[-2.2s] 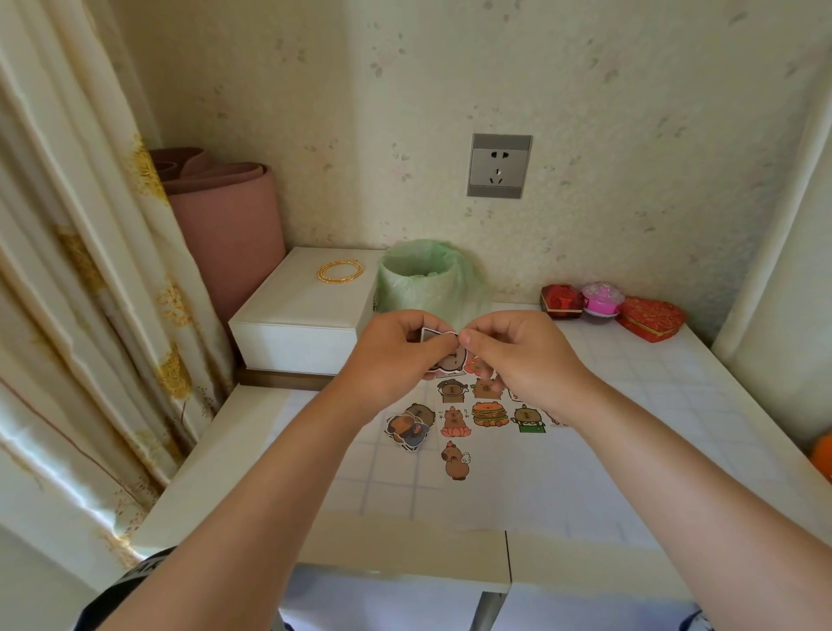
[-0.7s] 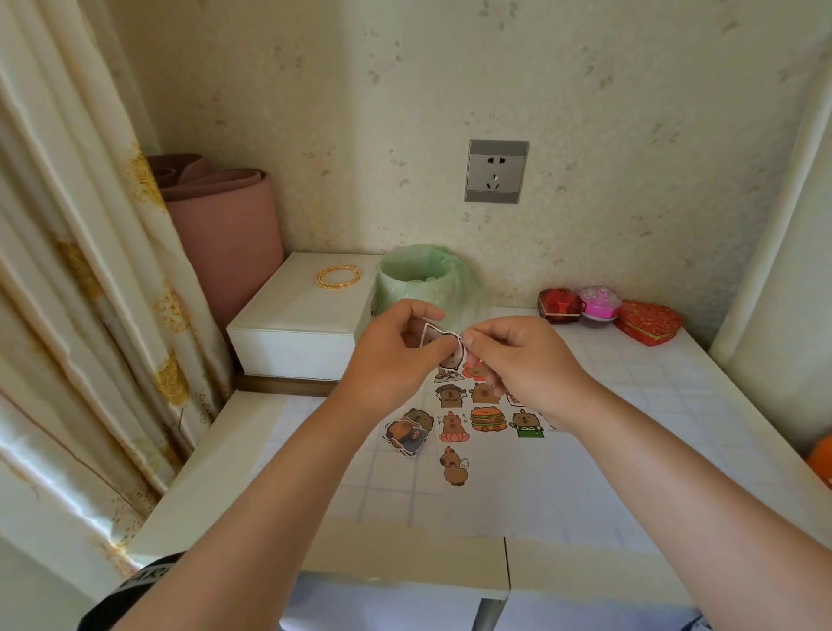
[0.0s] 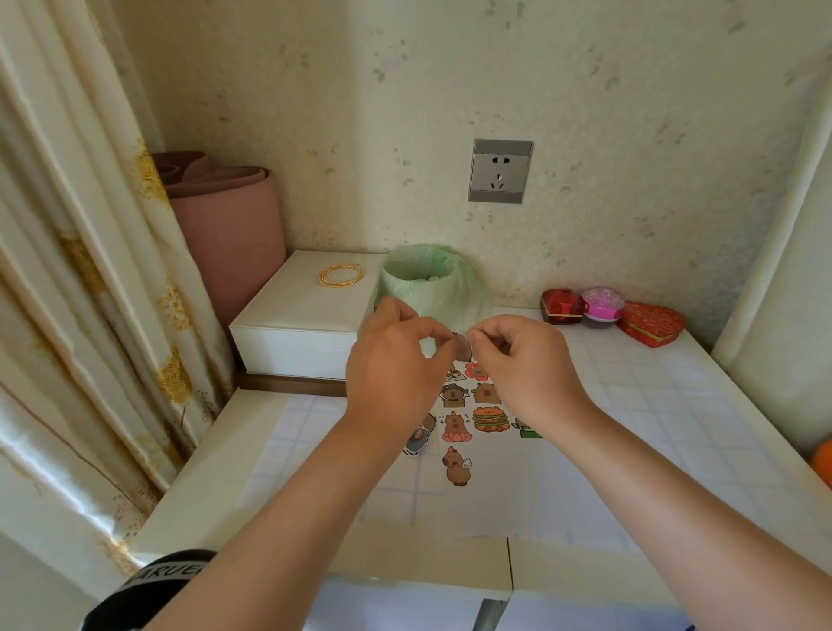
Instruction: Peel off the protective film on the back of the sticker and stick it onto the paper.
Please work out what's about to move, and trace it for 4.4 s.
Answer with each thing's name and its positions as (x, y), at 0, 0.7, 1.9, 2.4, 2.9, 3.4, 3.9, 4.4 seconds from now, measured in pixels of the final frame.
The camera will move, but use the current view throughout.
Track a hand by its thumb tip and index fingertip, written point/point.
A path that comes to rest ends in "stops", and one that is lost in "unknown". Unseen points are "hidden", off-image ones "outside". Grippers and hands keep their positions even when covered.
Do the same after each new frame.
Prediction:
brown capybara sticker with black lettering: (455, 347) (463, 354) (445, 343) (400, 342) (360, 324) (384, 320) (443, 350) (475, 386)
white sticker backing film: hidden hidden (454, 322) (414, 338) (419, 248) hidden hidden hidden
left hand: (461, 335)/(456, 338) (458, 339)/(464, 354) (443, 342)/(452, 343) (395, 341)/(395, 355) (340, 331)/(346, 343) (367, 329)/(376, 337) (437, 355)/(441, 368) (462, 346)/(463, 350)
right hand: (474, 330)/(462, 341) (468, 336)/(456, 351) (452, 331)/(446, 343) (431, 328)/(424, 338) (434, 248)/(434, 266) (420, 290)/(409, 284) (453, 362)/(453, 361) (486, 380)/(486, 381)

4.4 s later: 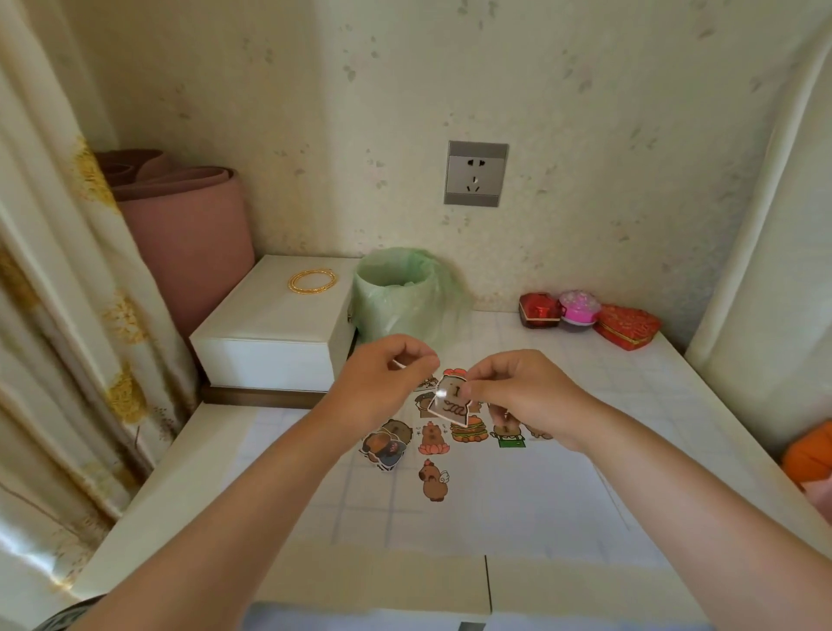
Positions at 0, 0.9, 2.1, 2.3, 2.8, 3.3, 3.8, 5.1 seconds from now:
brown capybara sticker with black lettering: (451, 397) (471, 439) (471, 460) (471, 460) (470, 463) (471, 461) (479, 463) (467, 464)
left hand: (437, 356)/(438, 360) (453, 410)/(446, 433) (446, 486)/(447, 431) (446, 487)/(451, 439) (459, 467)/(460, 451) (458, 468)/(450, 457) (483, 506)/(478, 437) (461, 519)/(436, 508)
right hand: (463, 390)/(462, 391) (475, 419)/(481, 432) (466, 442)/(471, 451) (466, 444)/(470, 451) (465, 437)/(483, 432) (495, 453)/(475, 449) (500, 471)/(485, 456) (513, 496)/(492, 496)

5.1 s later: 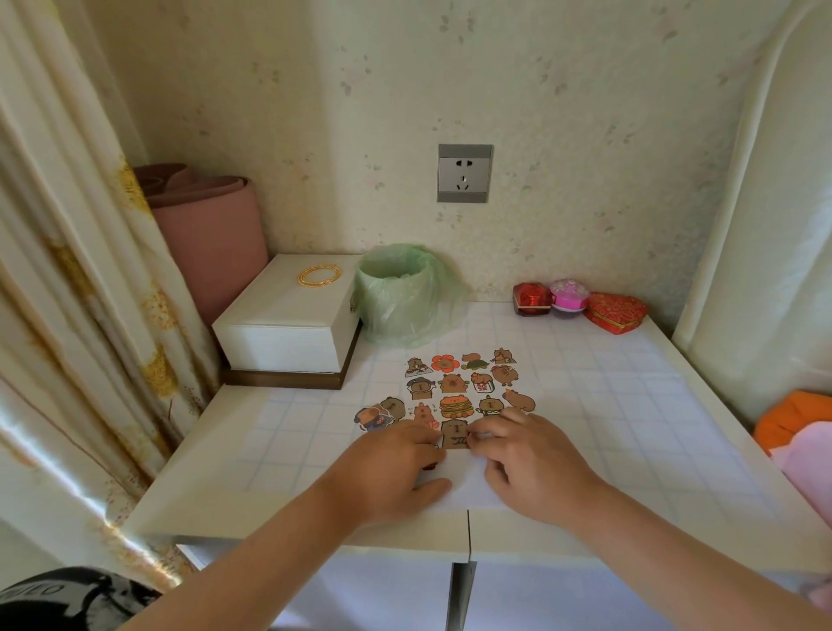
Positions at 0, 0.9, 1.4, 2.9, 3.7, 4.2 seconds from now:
capybara sticker with blue outfit: (373, 418) (373, 418) (373, 418) (381, 394) (409, 365) (418, 362)
left hand: (446, 476)/(427, 470) (438, 456)/(442, 457) (434, 451)/(432, 460) (377, 373)/(372, 376) (409, 355)/(409, 356) (423, 352)/(416, 353)
right hand: (494, 459)/(478, 460) (487, 461)/(472, 451) (469, 447)/(449, 444) (381, 388)/(384, 394) (409, 369)/(409, 376) (421, 349)/(426, 351)

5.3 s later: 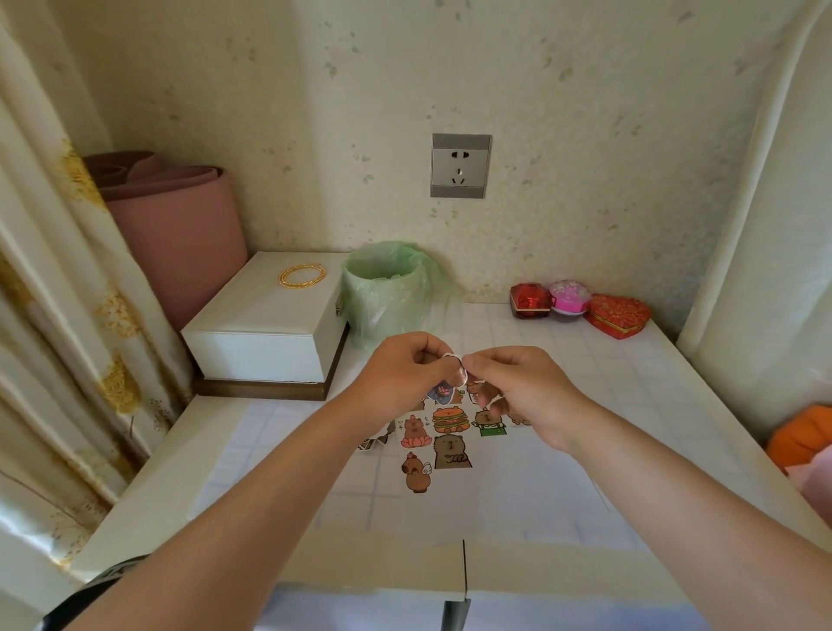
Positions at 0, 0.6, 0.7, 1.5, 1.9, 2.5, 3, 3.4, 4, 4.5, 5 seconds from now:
capybara sticker with blue outfit: (447, 380) (449, 376) (449, 376) (447, 367) (444, 366) (447, 369) (451, 364) (465, 355) (462, 349) (452, 334) (414, 312)
left hand: (459, 370)/(454, 368) (459, 363)/(462, 364) (460, 363)/(463, 365) (456, 357)/(457, 356) (454, 359)/(453, 356) (457, 362)/(456, 359) (463, 354)/(457, 345) (465, 343)/(472, 350) (457, 338)/(465, 347) (449, 326)/(453, 333) (415, 307)/(417, 313)
right hand: (465, 361)/(457, 372) (467, 360)/(461, 374) (468, 361)/(461, 375) (468, 353)/(459, 364) (469, 352)/(455, 362) (471, 355)/(458, 371) (477, 345)/(463, 361) (477, 335)/(470, 353) (472, 329)/(464, 348) (463, 317)/(453, 328) (423, 298)/(412, 311)

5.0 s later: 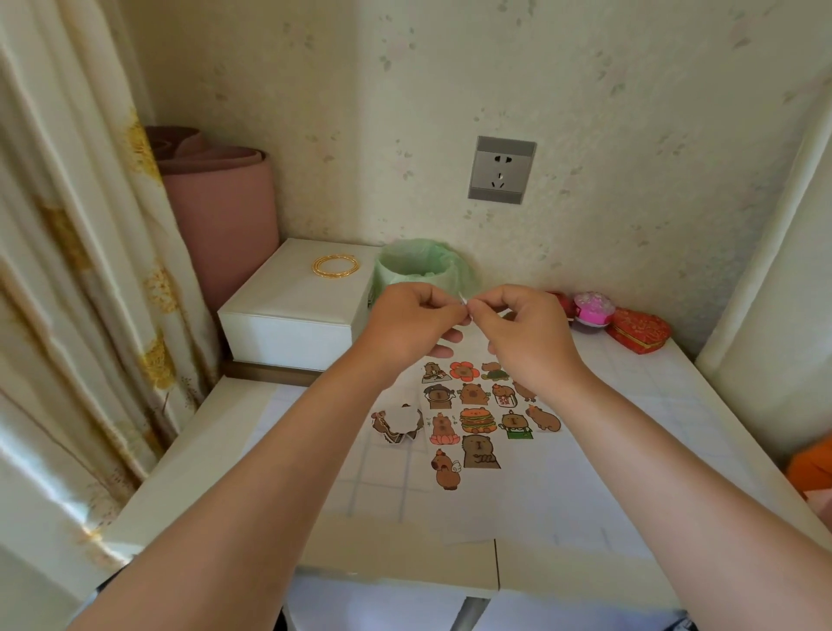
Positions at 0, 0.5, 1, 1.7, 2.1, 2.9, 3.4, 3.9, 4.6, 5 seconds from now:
capybara sticker with blue outfit: (464, 311) (374, 299) (372, 290) (452, 326) (483, 345) (519, 390) (512, 405) (500, 446) (478, 491) (472, 498)
white sticker backing film: (465, 298) (413, 281) (437, 248) hidden hidden hidden hidden hidden hidden hidden
left hand: (463, 306)/(463, 312) (349, 300)/(359, 305) (345, 295)/(359, 302) (444, 329)/(443, 338) (452, 325)/(454, 331) (507, 366)/(506, 372) (505, 385)/(499, 389) (457, 411)/(468, 394) (445, 492)/(454, 464) (443, 486)/(458, 449)
right hand: (472, 298)/(463, 310) (437, 266)/(427, 276) (427, 254)/(422, 264) (467, 333)/(466, 332) (495, 351)/(491, 352) (525, 365)/(521, 368) (517, 375)/(515, 384) (513, 417)/(506, 427) (482, 479)/(486, 486) (475, 484)/(487, 487)

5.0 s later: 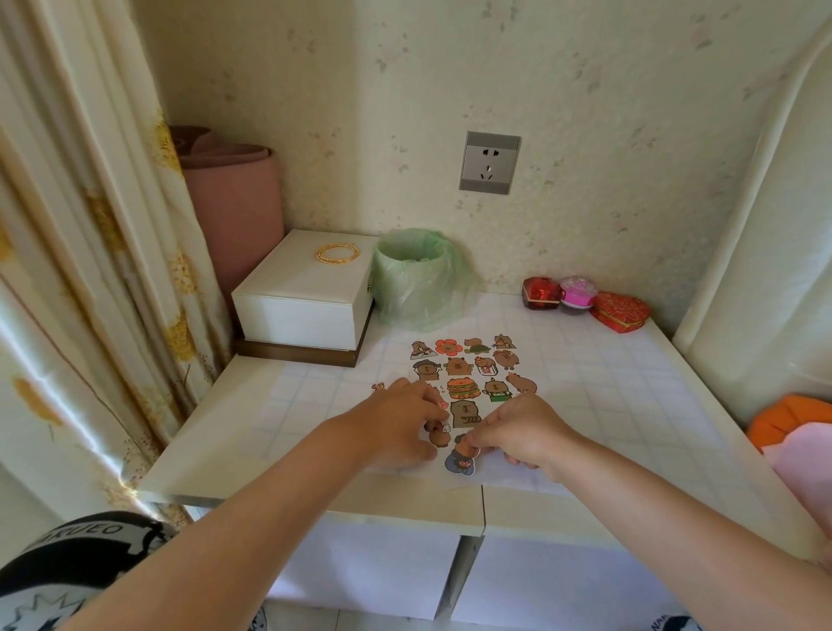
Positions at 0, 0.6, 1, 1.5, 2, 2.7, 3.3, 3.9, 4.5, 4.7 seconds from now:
left hand: (437, 445)/(450, 414) (439, 441)/(451, 407) (440, 442)/(451, 407) (462, 468)/(451, 414) (459, 463)/(466, 456) (450, 491)/(466, 475) (445, 479)/(461, 459) (438, 464)/(424, 481) (465, 485)/(468, 422) (465, 484)/(469, 422)
right hand: (464, 441)/(476, 445) (454, 447)/(470, 450) (457, 447)/(471, 452) (456, 453)/(474, 453) (471, 444)/(478, 439) (488, 454)/(456, 444) (490, 460)/(459, 448) (493, 463)/(461, 453) (493, 469)/(469, 460) (496, 469)/(475, 467)

